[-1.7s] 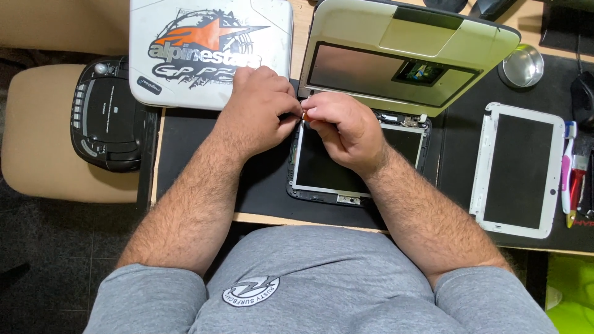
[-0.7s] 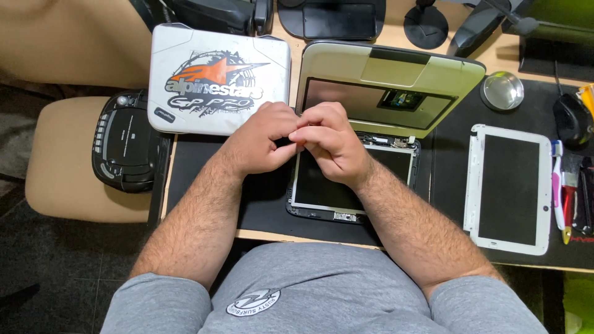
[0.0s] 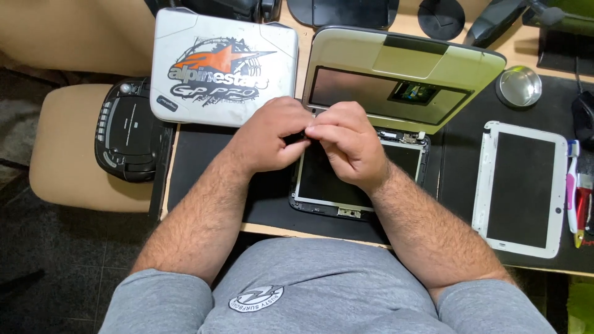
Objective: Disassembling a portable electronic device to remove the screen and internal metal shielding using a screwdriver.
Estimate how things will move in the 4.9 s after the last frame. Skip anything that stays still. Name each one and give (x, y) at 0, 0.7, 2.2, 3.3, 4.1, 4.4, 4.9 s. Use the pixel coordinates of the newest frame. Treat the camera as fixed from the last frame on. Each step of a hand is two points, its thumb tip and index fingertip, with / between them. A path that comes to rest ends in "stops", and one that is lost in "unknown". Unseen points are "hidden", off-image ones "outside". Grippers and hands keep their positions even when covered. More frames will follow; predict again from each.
orange-handled screwdriver: hidden hidden (310, 133) (318, 130) (353, 141) (339, 156) (333, 156)
left hand: (315, 139)/(310, 139) (313, 137)/(314, 138) (300, 137)/(299, 130) (302, 137)/(299, 131) (317, 133)/(316, 137) (322, 147)/(323, 153) (325, 151)/(322, 153)
right hand: (317, 140)/(305, 131) (315, 143)/(304, 138) (315, 140)/(311, 127) (327, 131)/(317, 119) (356, 142)/(358, 135) (320, 151)/(317, 144) (317, 154)/(323, 150)

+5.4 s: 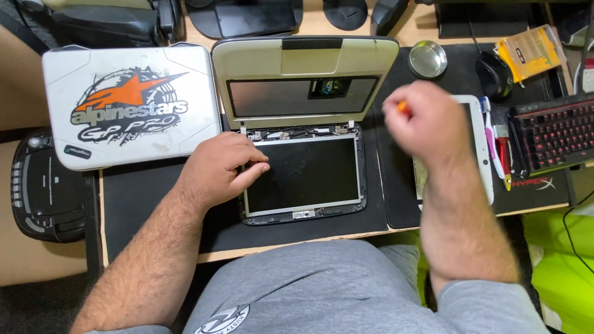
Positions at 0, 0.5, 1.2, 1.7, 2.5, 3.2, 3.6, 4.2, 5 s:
orange-handled screwdriver: (404, 108) (398, 68) (398, 66) (398, 65) (380, 78) (375, 80) (375, 84) (377, 64) hidden
right hand: (389, 109)/(387, 106) (393, 73)/(392, 76) (376, 72)/(384, 81) (390, 69)/(396, 75) (372, 82)/(379, 88) (369, 80)/(376, 91) (371, 83)/(378, 97) (378, 67)/(377, 75) (362, 65)/(372, 81)

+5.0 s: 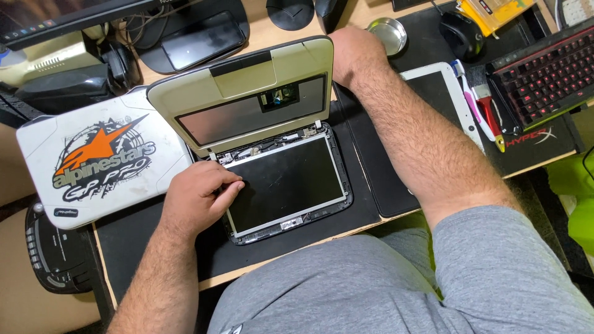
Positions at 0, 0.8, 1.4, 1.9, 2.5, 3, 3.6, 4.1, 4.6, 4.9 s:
orange-handled screwdriver: hidden hidden (360, 40) (341, 50) (363, 36) (354, 194) (355, 199) (360, 196) (360, 201) (356, 202)
left hand: (240, 184)/(240, 182) (241, 184)/(240, 182) (240, 183)/(239, 181) (240, 184)/(239, 183) (240, 185)/(241, 183) (249, 191)/(240, 168) (271, 230)/(272, 170) (274, 232)/(279, 164) (274, 230)/(279, 153) (274, 229)/(275, 154)
right hand: (320, 60)/(334, 74) (317, 63)/(330, 75) (353, 50)/(348, 42) (348, 51)/(334, 40) (358, 47)/(354, 37) (339, 201)/(336, 179) (343, 205)/(336, 183) (345, 210)/(338, 178) (345, 219)/(339, 183) (344, 219)/(335, 182)

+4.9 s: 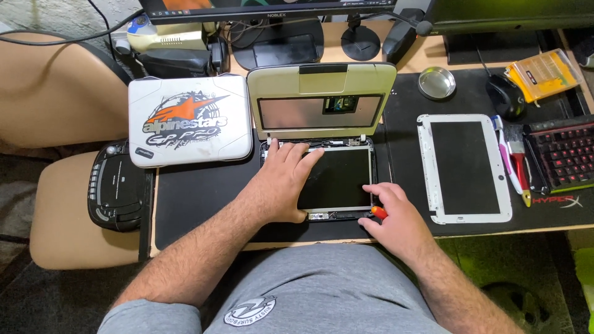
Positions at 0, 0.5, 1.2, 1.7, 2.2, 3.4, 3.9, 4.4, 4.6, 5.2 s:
orange-handled screwdriver: (379, 212) (374, 213) hidden hidden (407, 200) (412, 209) (398, 216) (569, 217) (552, 209) (520, 205)
LCD screen panel: (317, 180) (317, 183) (317, 181) (320, 176) (330, 172) (336, 163) (329, 169) (503, 155) (479, 164) (462, 166)
left hand: (303, 215)/(321, 150) (301, 202)/(319, 142) (314, 185)/(311, 144) (285, 144)/(299, 135) (242, 153)/(262, 117) (305, 172)/(307, 155) (302, 170)/(302, 156) (304, 171)/(304, 162) stops
right hand: (364, 225)/(364, 191) (361, 220)/(359, 193) (358, 216)/(355, 207) (367, 201)/(362, 194) (390, 181)/(389, 184) (387, 199)/(388, 197) (376, 209)/(377, 212) (549, 201)/(545, 200) (528, 199)/(528, 195) (498, 197)/(505, 193)

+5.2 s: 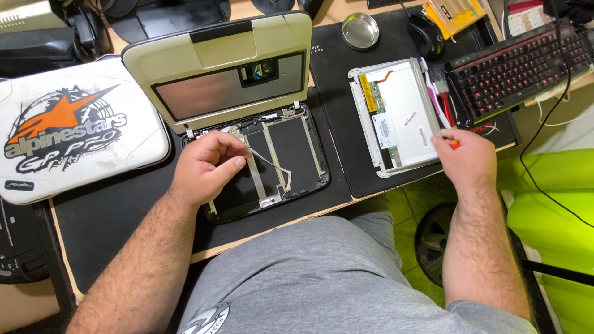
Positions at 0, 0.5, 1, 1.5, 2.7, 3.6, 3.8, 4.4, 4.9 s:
orange-handled screwdriver: (453, 144) hidden hidden hidden hidden (305, 61) (307, 58) (252, 110) (312, 119)
partly disassembled white netbook: (245, 120) (245, 120) (245, 120) (248, 125) (286, 146) (237, 116) (236, 112) (237, 104) (237, 104)
left hand: (243, 160)/(243, 151) (243, 161)/(241, 151) (166, 127)/(172, 128) (156, 60)/(162, 47) (222, 247)/(224, 211) (235, 234)/(255, 214) (238, 224)/(255, 207) (203, 155)/(205, 141) (252, 157)/(250, 143)
right hand: (434, 141)/(439, 135) (358, 190)/(354, 177) (314, 195)/(314, 191) (316, 199)/(315, 192) (345, 159)/(353, 166) (281, 78)/(289, 70) (280, 68)/(294, 60) (242, 116)/(243, 91) (312, 115)/(320, 105)

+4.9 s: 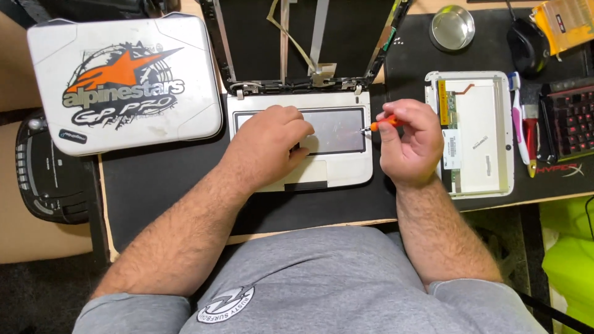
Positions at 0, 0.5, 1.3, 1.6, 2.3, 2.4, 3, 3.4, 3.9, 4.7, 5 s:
right hand: (383, 120)/(396, 111) (380, 119)/(389, 109) (376, 121)/(387, 115) (378, 121)/(383, 115) (384, 126)/(383, 114) (383, 129)/(383, 117) (371, 131)/(377, 123) (377, 124)/(392, 109) (377, 121)/(384, 109) (386, 130)/(382, 123) (386, 121)/(391, 110)

